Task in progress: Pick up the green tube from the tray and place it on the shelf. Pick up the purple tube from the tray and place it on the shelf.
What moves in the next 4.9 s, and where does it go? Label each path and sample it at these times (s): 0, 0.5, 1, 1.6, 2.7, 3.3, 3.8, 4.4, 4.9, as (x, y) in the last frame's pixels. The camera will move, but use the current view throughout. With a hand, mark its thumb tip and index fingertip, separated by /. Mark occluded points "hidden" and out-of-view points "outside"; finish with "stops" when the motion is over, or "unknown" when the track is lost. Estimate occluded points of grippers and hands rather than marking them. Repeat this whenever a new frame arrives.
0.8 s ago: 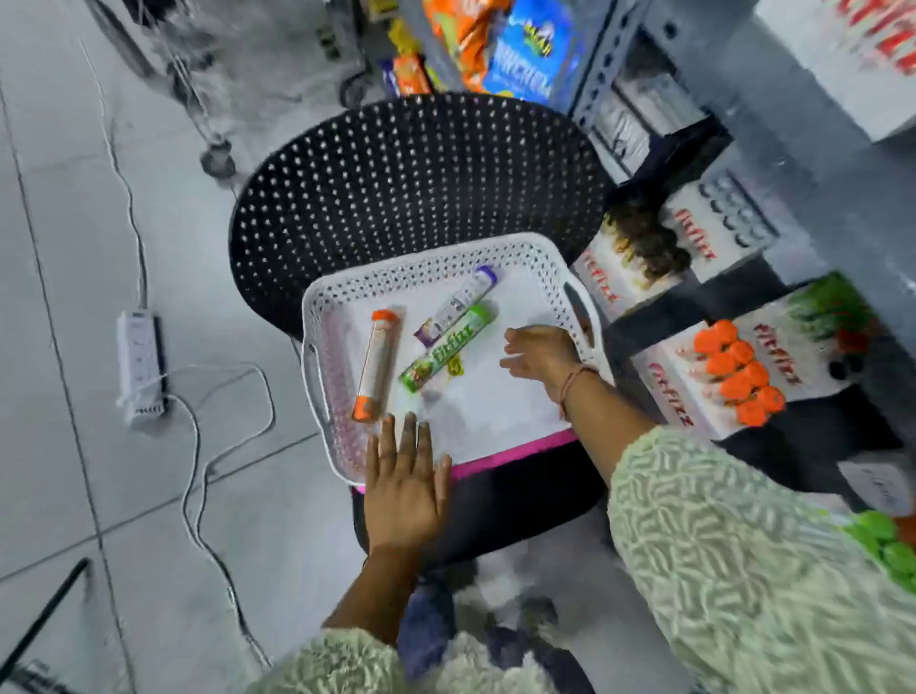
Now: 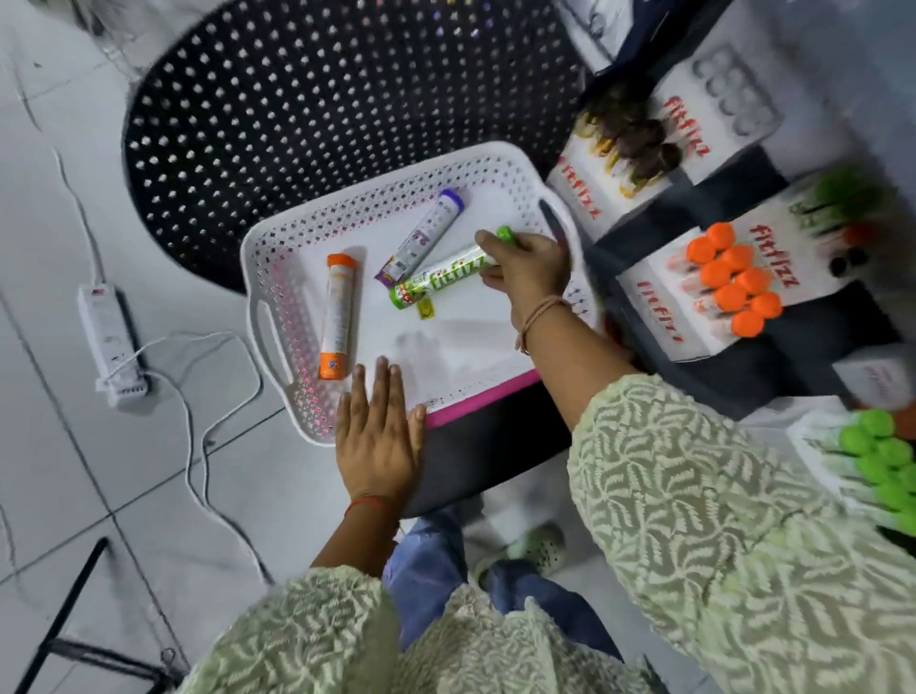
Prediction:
green-capped Fitfizz tube: (451, 268) outside hidden hidden hidden hidden outside stops
purple-capped Fitfizz tube: (419, 239) (419, 239) (419, 239) (419, 239) (419, 239) (419, 246) (778, 275) hidden outside
left hand: (417, 396)/(391, 372) (776, 348)/(720, 284) outside outside (424, 379)/(390, 349) (396, 377)/(372, 359) (584, 351)/(544, 307) outside outside
right hand: (475, 238)/(489, 241) outside unknown

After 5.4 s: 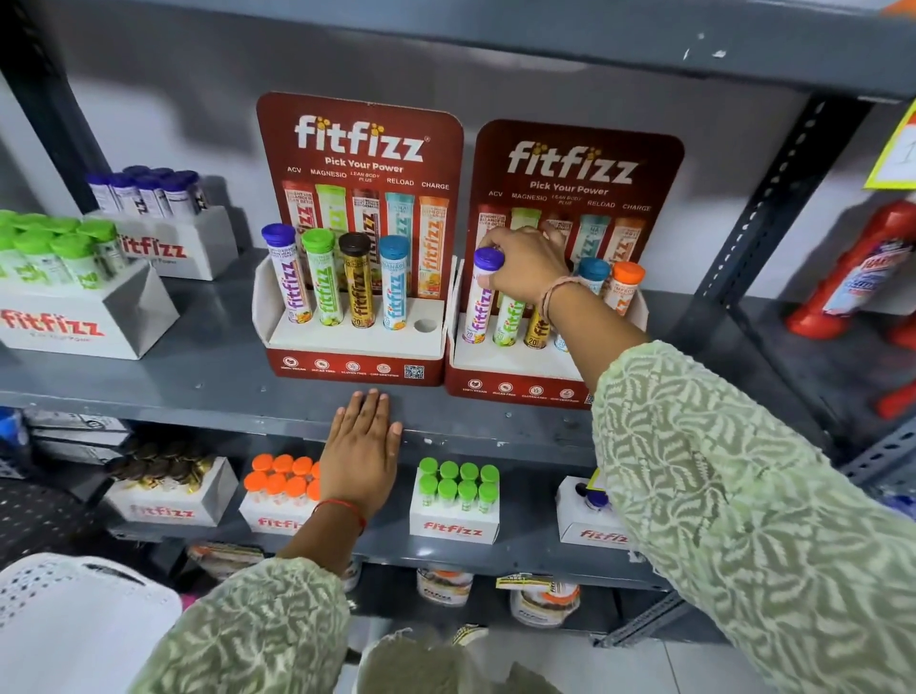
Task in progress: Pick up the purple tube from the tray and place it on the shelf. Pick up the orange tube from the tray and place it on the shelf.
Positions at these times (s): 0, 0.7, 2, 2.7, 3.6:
orange-capped Fitfizz tube: outside outside (25, 622) (427, 262) (424, 277)
left hand: (393, 419)/(380, 389) (169, 600)/(145, 570) outside (384, 408)/(367, 383) (378, 426)/(364, 388)
right hand: (478, 275)/(479, 248) (246, 488)/(236, 478) (15, 604)/(12, 595) (424, 247)/(416, 198) (421, 235)/(410, 214)

